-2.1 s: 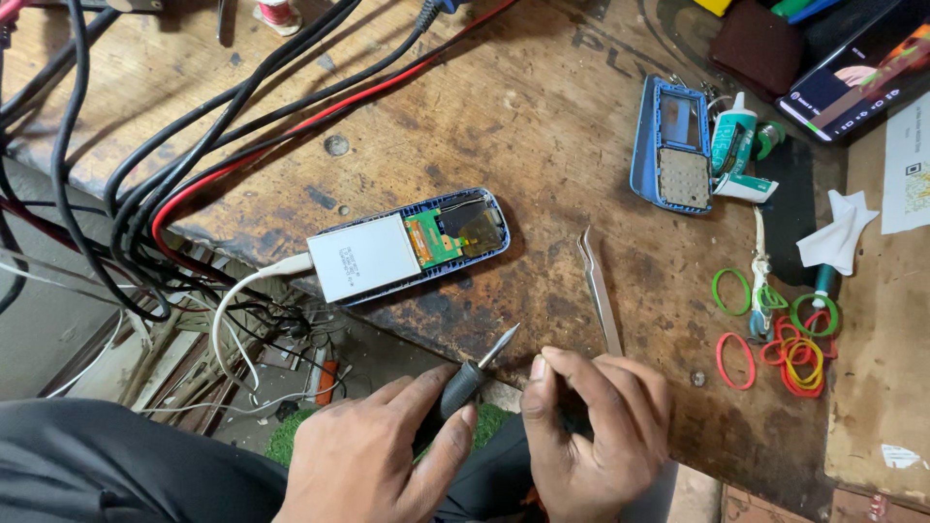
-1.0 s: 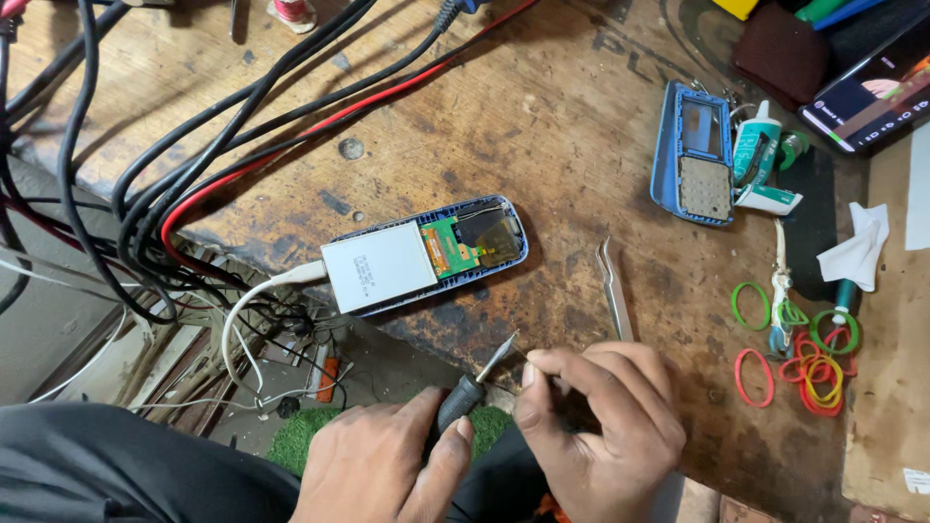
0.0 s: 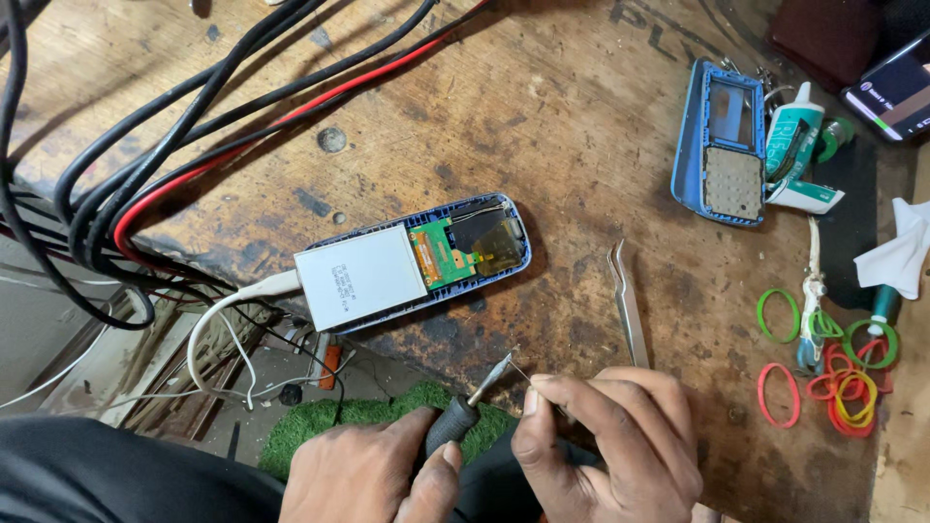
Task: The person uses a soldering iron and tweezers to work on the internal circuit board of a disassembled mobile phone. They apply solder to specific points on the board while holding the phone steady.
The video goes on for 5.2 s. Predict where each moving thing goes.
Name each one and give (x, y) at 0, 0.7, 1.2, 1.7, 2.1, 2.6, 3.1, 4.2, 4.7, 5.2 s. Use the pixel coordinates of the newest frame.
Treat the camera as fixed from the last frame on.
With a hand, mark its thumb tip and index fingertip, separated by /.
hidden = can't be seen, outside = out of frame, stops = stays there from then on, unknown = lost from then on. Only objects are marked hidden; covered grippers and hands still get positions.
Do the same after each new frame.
soldering iron: (449, 426) (450, 425) (450, 425) (445, 433) (436, 436) (438, 436) (439, 434) (454, 434) (453, 440) (455, 448)
small metal blade: (522, 372) (524, 369) (532, 362) (519, 393) (442, 515) (464, 504) (506, 388) (525, 368) (519, 376) (528, 372)
left hand: (448, 454)/(430, 423) (447, 453)/(433, 434) (451, 454)/(432, 436) (446, 462)/(431, 446) (439, 468)/(413, 464) (441, 466)/(417, 458) (443, 464)/(423, 457) (463, 469)/(437, 446) (462, 478)/(424, 459) (464, 491)/(425, 457)
right hand: (527, 395)/(549, 376) (527, 395)/(551, 374) (539, 384)/(560, 373) (527, 414)/(543, 410) (461, 522)/outside (485, 522)/(493, 517) (518, 416)/(534, 397) (535, 394)/(555, 372) (522, 400)/(543, 379) (535, 404)/(556, 380)

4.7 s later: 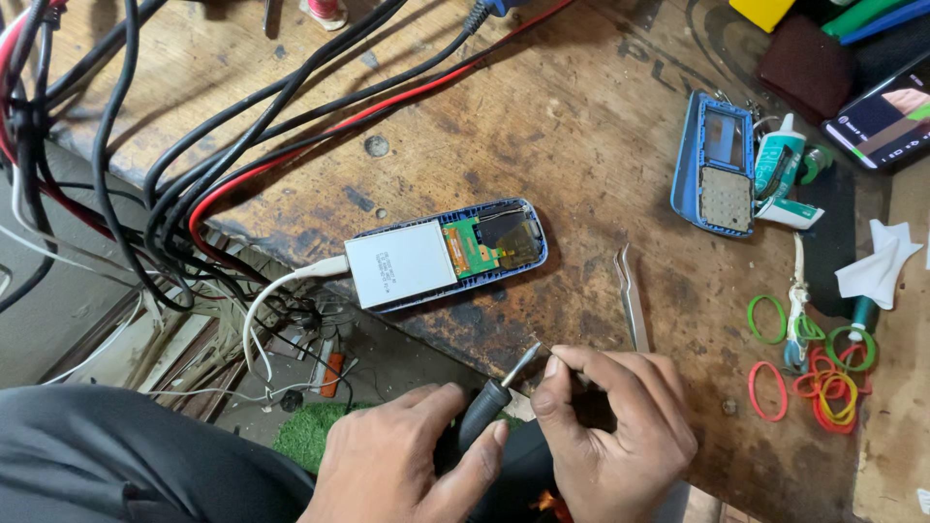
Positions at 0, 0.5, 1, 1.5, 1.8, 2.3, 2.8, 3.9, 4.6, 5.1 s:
left hand: (491, 443)/(453, 430) (494, 453)/(456, 426) (488, 445)/(460, 425) (483, 440)/(464, 411) (484, 439)/(467, 408) (484, 441)/(465, 411) (485, 441)/(464, 413) (482, 441)/(463, 411) (483, 438)/(461, 422) (484, 439)/(464, 421)
right hand: (549, 369)/(568, 350) (559, 374)/(579, 351) (547, 371)/(566, 353) (552, 370)/(572, 353) (552, 369)/(573, 353) (549, 371)/(569, 353) (540, 375)/(566, 358) (552, 372)/(572, 354) (541, 387)/(563, 367) (547, 382)/(570, 359)

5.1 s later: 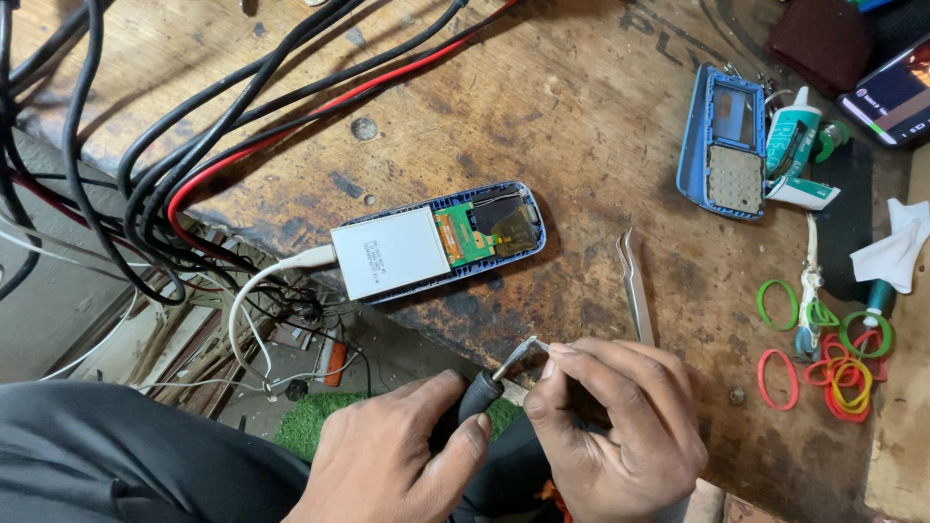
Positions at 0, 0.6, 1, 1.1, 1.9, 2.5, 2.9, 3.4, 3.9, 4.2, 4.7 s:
left hand: (478, 427)/(459, 410) (479, 429)/(459, 411) (481, 427)/(462, 407) (480, 427)/(462, 407) (489, 437)/(461, 410) (495, 434)/(467, 411) (491, 440)/(468, 404) (497, 435)/(468, 409) stops

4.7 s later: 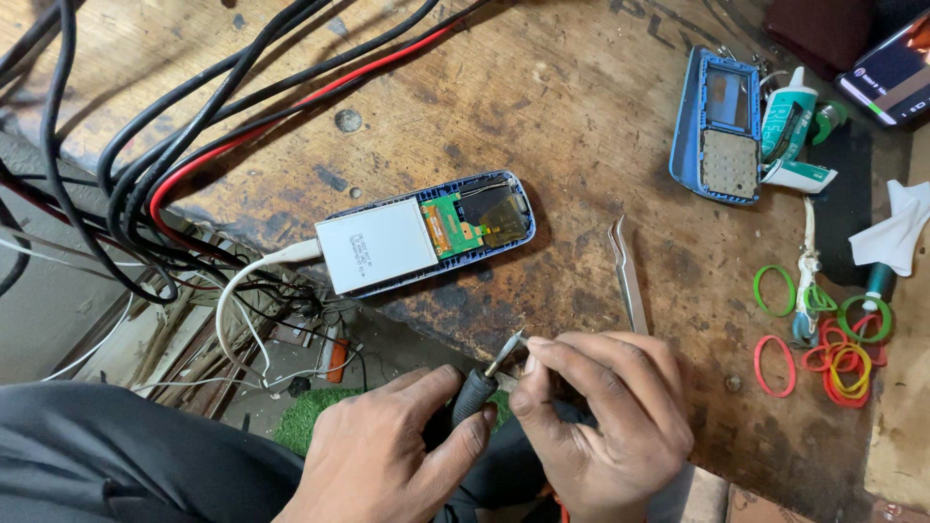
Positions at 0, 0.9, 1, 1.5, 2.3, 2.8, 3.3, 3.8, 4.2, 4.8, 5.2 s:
right hand: (522, 366)/(545, 340) (532, 359)/(552, 336) (517, 367)/(539, 345) (529, 358)/(549, 338) (528, 360)/(549, 336) (517, 363)/(539, 340) (514, 363)/(539, 342) (534, 347)/(551, 329) (512, 360)/(536, 343) (511, 368)/(535, 351) (509, 370)/(534, 347)

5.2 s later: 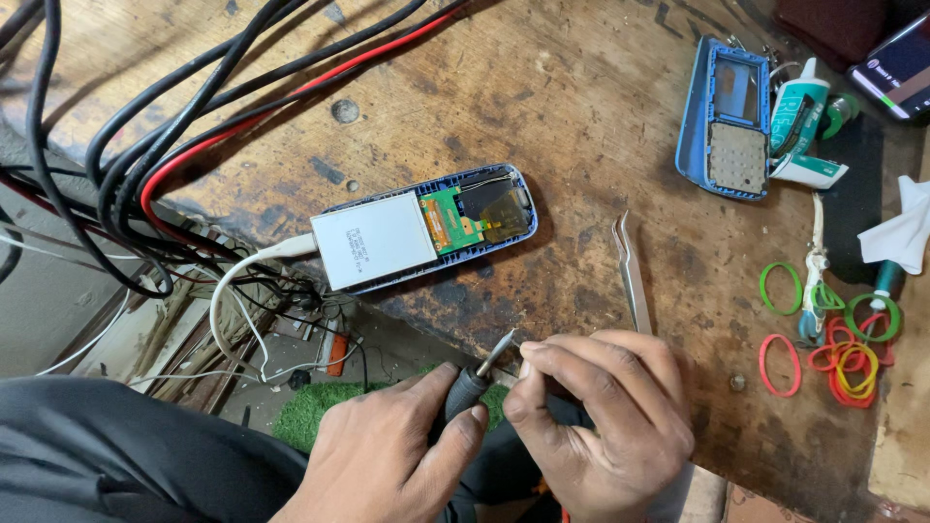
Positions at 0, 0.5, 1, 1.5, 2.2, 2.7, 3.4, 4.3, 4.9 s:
soldering iron: (462, 397) (459, 399) (459, 399) (459, 398) (457, 400) (322, 411) (733, 355) (493, 352) (492, 367)
opened blue phone with circuit board and display: (423, 228) (423, 228) (423, 228) (423, 228) (423, 228) (423, 228) (423, 228) (403, 257) (409, 273)
small metal blade: (517, 346) (520, 344) (523, 342) (522, 340) (554, 291) (576, 257) stops
left hand: (474, 420)/(452, 409) (474, 420)/(456, 402) (475, 420)/(453, 408) (475, 419)/(455, 406) (470, 416)/(452, 417) (288, 406)/(395, 400) (392, 383)/(363, 269) (359, 308)/(386, 193) (355, 322)/(396, 208)
right hand: (509, 370)/(536, 347) (518, 365)/(540, 346) (526, 363)/(546, 344) (523, 361)/(543, 345) (568, 329)/(590, 306) (429, 439)/(471, 484) (822, 483)/(753, 337) (465, 351)/(493, 300) (464, 359)/(488, 314)

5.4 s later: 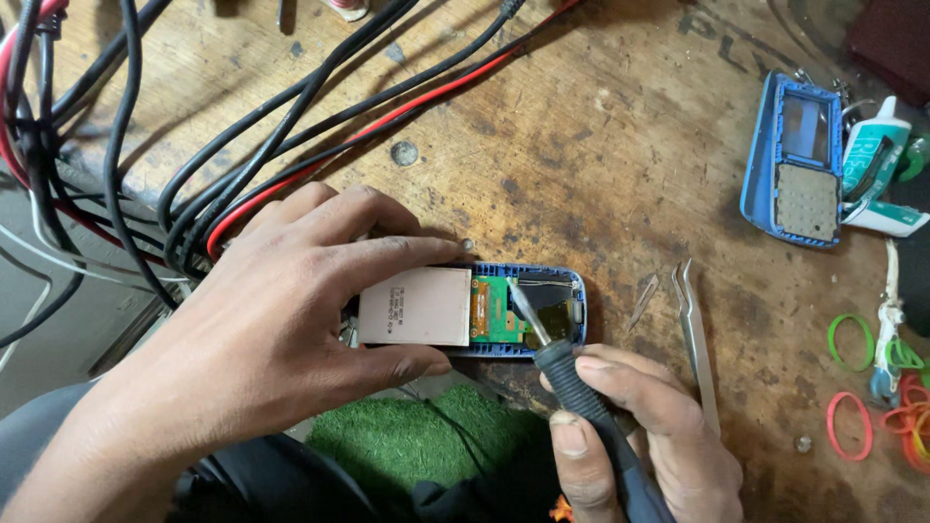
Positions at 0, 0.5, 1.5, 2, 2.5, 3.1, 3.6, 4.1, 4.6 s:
soldering iron: (586, 407) (560, 408) (559, 404) (557, 404) (557, 403) (559, 408) (617, 408) (585, 406) (576, 410)
opened blue phone with circuit board and display: (471, 309) (467, 312) (468, 311) (467, 311) (468, 310) (468, 307) (460, 282) stops
left hand: (421, 366)/(457, 249) (432, 371)/(453, 265) (432, 368)/(461, 264) (430, 366)/(458, 264) (435, 365)/(459, 262) (432, 363)/(464, 262) (441, 342)/(443, 224) (449, 352)/(442, 232) (437, 328)/(421, 235)
right hand: (561, 398)/(593, 351) (533, 398)/(567, 363) (531, 390)/(563, 355) (526, 388)/(562, 355) (531, 386)/(569, 352) (530, 391)/(566, 362) (581, 408)/(635, 368) (533, 360)/(569, 348) (526, 366)/(563, 348)

